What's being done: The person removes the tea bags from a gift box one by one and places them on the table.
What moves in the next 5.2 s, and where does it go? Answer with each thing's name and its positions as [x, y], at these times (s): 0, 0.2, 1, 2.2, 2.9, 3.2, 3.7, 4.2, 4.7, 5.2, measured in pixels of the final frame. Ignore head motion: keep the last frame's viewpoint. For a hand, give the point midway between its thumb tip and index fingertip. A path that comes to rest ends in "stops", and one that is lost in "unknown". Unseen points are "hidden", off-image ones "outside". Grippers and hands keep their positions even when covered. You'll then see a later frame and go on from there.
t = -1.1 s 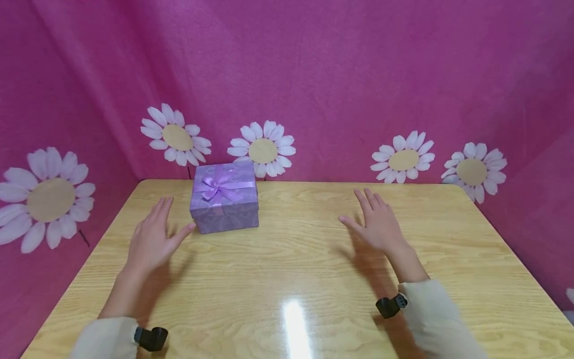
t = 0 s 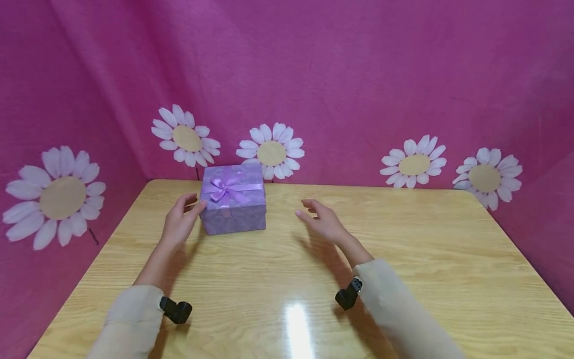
purple gift box lid with bow: [233, 186] [233, 186] [232, 187] [262, 198] [274, 208] [281, 212] [292, 223] [299, 228] [301, 235] [299, 240]
purple gift box base: [235, 220] [235, 220] [234, 221] [263, 235] [274, 245] [280, 252] [291, 264] [296, 271] [299, 279] [298, 285]
left hand: [207, 196] [207, 194] [208, 196] [236, 208] [247, 215] [252, 217] [260, 225] [268, 229] [269, 237] [265, 242]
right hand: [302, 205] [295, 206] [266, 191] [297, 205] [310, 216] [317, 221] [332, 231] [333, 236] [337, 235] [334, 238]

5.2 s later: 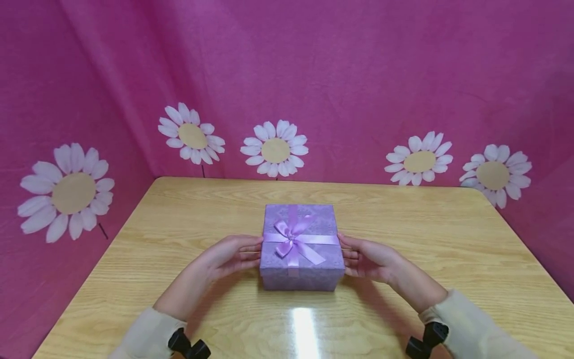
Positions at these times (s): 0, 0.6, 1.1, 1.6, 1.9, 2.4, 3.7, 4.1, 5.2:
purple gift box lid with bow: [301, 236] [302, 237] [302, 234] [302, 232] [302, 232] [302, 230] [294, 214] [275, 210] [219, 201]
left hand: [268, 238] [267, 237] [269, 236] [269, 234] [269, 233] [269, 231] [258, 215] [243, 211] [189, 203]
right hand: [336, 235] [338, 237] [339, 235] [338, 232] [339, 231] [339, 230] [333, 215] [319, 215] [263, 208]

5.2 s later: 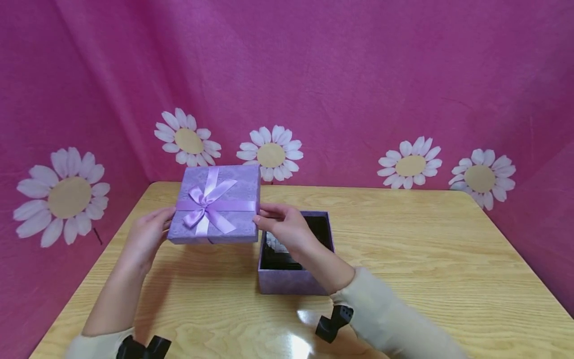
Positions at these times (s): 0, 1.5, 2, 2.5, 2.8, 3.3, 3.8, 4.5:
purple gift box lid with bow: [217, 203] [191, 243] [193, 250] stops
left hand: [186, 206] [163, 240] [167, 246] [167, 245] [170, 234] [211, 224] [253, 224] [270, 230]
right hand: [260, 211] [223, 256] [223, 261] [222, 263] [222, 253] [240, 234] [288, 224] [299, 229]

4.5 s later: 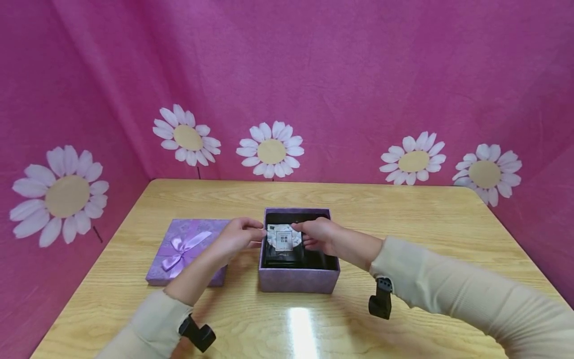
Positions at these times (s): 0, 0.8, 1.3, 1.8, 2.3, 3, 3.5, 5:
white and black tea bag: [284, 242] [283, 241] [282, 239] [283, 239] [291, 237] [314, 233] [333, 219] hidden
right hand: [300, 226] [297, 224] [290, 232] [295, 230] [304, 227] [328, 223] [342, 216] unknown

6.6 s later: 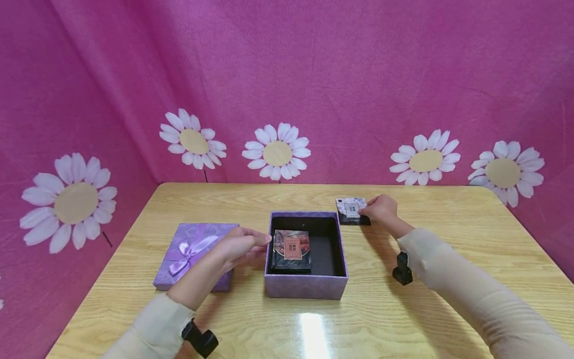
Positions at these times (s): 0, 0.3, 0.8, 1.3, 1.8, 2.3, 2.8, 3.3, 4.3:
red and black tea bag: [291, 250] [291, 250] [291, 250] [291, 250] [291, 250] [291, 250] [291, 250] [289, 246] [290, 237]
right hand: [364, 208] [367, 206] [359, 206] [341, 205] [318, 206] [305, 224] [299, 235] [304, 226] [297, 231]

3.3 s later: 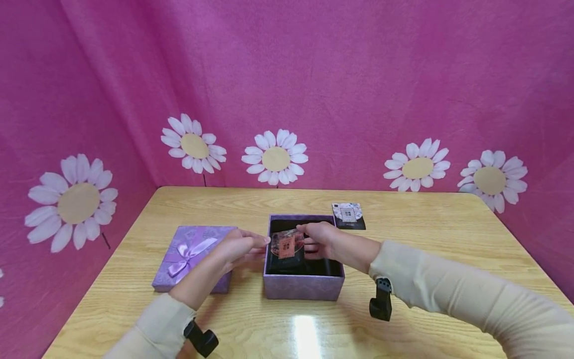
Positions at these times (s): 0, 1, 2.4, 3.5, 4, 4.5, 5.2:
red and black tea bag: [287, 248] [288, 239] [336, 234] [364, 212] [379, 209] [382, 212] [382, 215]
right hand: [302, 228] [295, 233] [339, 227] [368, 209] [383, 207] [391, 207] [393, 212]

